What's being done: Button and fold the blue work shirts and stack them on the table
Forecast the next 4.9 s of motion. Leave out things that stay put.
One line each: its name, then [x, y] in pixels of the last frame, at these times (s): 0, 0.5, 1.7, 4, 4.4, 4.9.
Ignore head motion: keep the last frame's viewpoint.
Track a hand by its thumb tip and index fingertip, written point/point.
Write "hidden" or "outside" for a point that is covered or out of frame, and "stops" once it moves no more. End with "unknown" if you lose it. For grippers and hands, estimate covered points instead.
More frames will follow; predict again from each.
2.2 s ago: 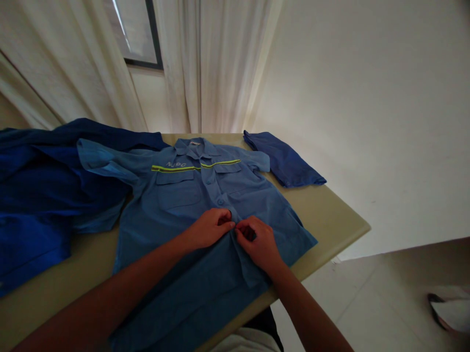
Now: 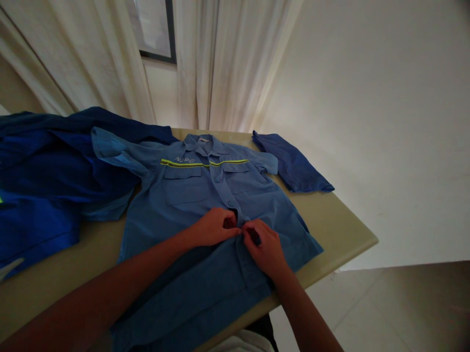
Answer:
light blue work shirt with thin yellow stripe: [215, 207] [215, 208] [214, 208] [209, 215] stops
left hand: [242, 232]/[233, 232] [238, 234]/[231, 233] [240, 232]/[236, 227] outside/[182, 344] [232, 299]/[244, 297] [242, 299]/[250, 300]
right hand: [246, 231]/[241, 232] [243, 231]/[241, 233] [245, 226]/[243, 229] [308, 265]/[304, 255] [270, 288]/[262, 279] [269, 286]/[257, 275]

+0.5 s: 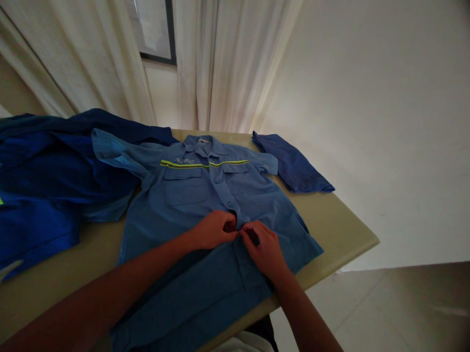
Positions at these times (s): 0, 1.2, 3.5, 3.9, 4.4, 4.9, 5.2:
light blue work shirt with thin yellow stripe: [215, 208] [214, 209] [209, 216] stops
left hand: [237, 235]/[231, 234] [240, 233]/[236, 228] outside/[182, 346] [232, 300]/[244, 298] [242, 300]/[250, 301] [254, 294]/[262, 288] [257, 298]/[263, 275]
right hand: [243, 232]/[241, 234] [245, 227]/[243, 230] [308, 265]/[305, 256] [270, 289]/[262, 281] [269, 287]/[257, 276] stops

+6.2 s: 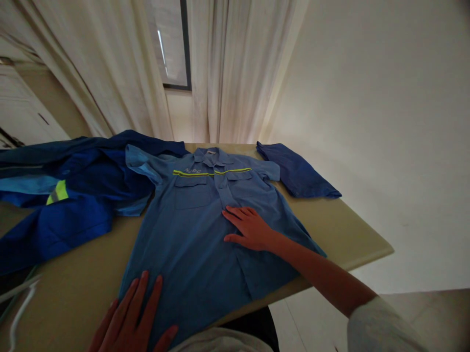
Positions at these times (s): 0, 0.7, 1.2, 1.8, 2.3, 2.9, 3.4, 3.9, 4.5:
left hand: [168, 322]/[160, 281] [221, 173]/[221, 168] [212, 164]/[214, 160] [244, 183]/[242, 175] [242, 184]/[241, 176] [243, 184]/[244, 175] [237, 179]/[239, 173] unknown
right hand: [222, 236]/[221, 210] [215, 228]/[219, 203] [216, 227]/[219, 203] [271, 175]/[277, 172] [269, 157]/[269, 158] [270, 153]/[269, 157] [246, 154]/[247, 145] [240, 181]/[243, 173] [258, 175]/[253, 171]

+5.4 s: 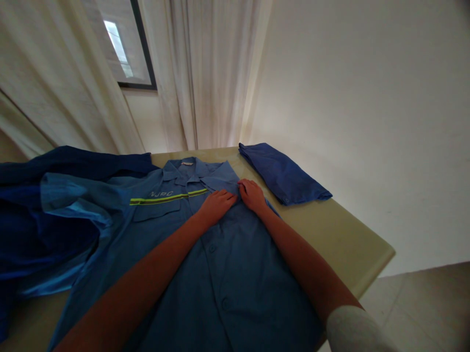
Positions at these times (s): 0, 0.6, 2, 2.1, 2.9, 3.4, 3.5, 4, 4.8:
light blue work shirt with thin yellow stripe: [200, 247] [200, 248] [197, 251] [198, 251] [196, 251] [199, 254] [200, 257] [203, 258] [197, 253]
left hand: [231, 203]/[235, 200] [232, 206]/[235, 206] [87, 181]/[70, 172] [124, 190]/[115, 165] [130, 221]/[134, 204] [114, 224]/[120, 214] [112, 230]/[118, 219] [89, 245]/[111, 238] [158, 180]/[155, 175]
right hand: [241, 185]/[236, 184] [238, 187]/[235, 186] [228, 198]/[227, 195] [228, 198]/[227, 195] [229, 196]/[227, 193] [235, 199]/[240, 186] [237, 203]/[241, 190] [229, 207]/[229, 198] [210, 173]/[212, 170]

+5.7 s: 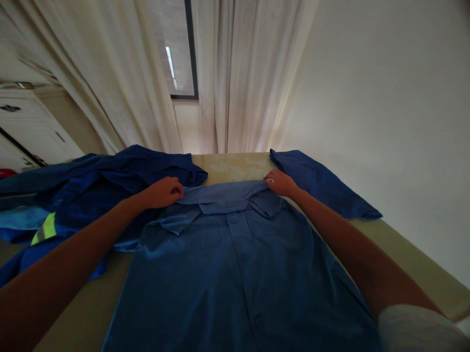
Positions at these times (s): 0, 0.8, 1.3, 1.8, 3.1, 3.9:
light blue work shirt with thin yellow stripe: [231, 259] [233, 275] [234, 280] [232, 290] [224, 279] [225, 286]
left hand: [179, 195]/[184, 196] [136, 333]/[143, 288] unknown
right hand: [265, 182]/[261, 179] [294, 232]/[288, 215] [363, 331]/[362, 299] [381, 270]/[368, 251] [323, 262]/[320, 245] [283, 232]/[282, 221]

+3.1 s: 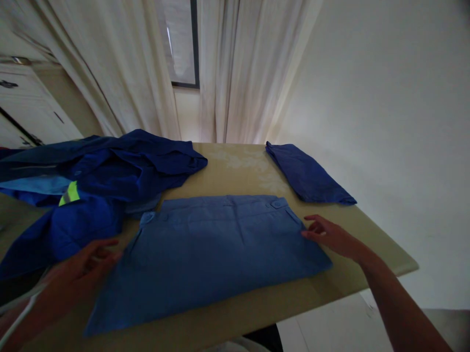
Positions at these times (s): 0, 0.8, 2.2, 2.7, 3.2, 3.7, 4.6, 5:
light blue work shirt with thin yellow stripe: [219, 249] [220, 250] [222, 242] [247, 254] [303, 160] [305, 170] stops
dark blue work shirt with reflective stripes: [112, 179] [112, 179] [112, 179] [112, 179] [112, 179] [117, 181] [233, 212] [248, 236]
right hand: [302, 234]/[301, 223] [272, 212]/[271, 203] [265, 210]/[260, 196] [312, 225]/[302, 219] [272, 144]/[270, 138] [243, 181]/[242, 176] [284, 192]/[290, 205] [306, 229]/[315, 227]

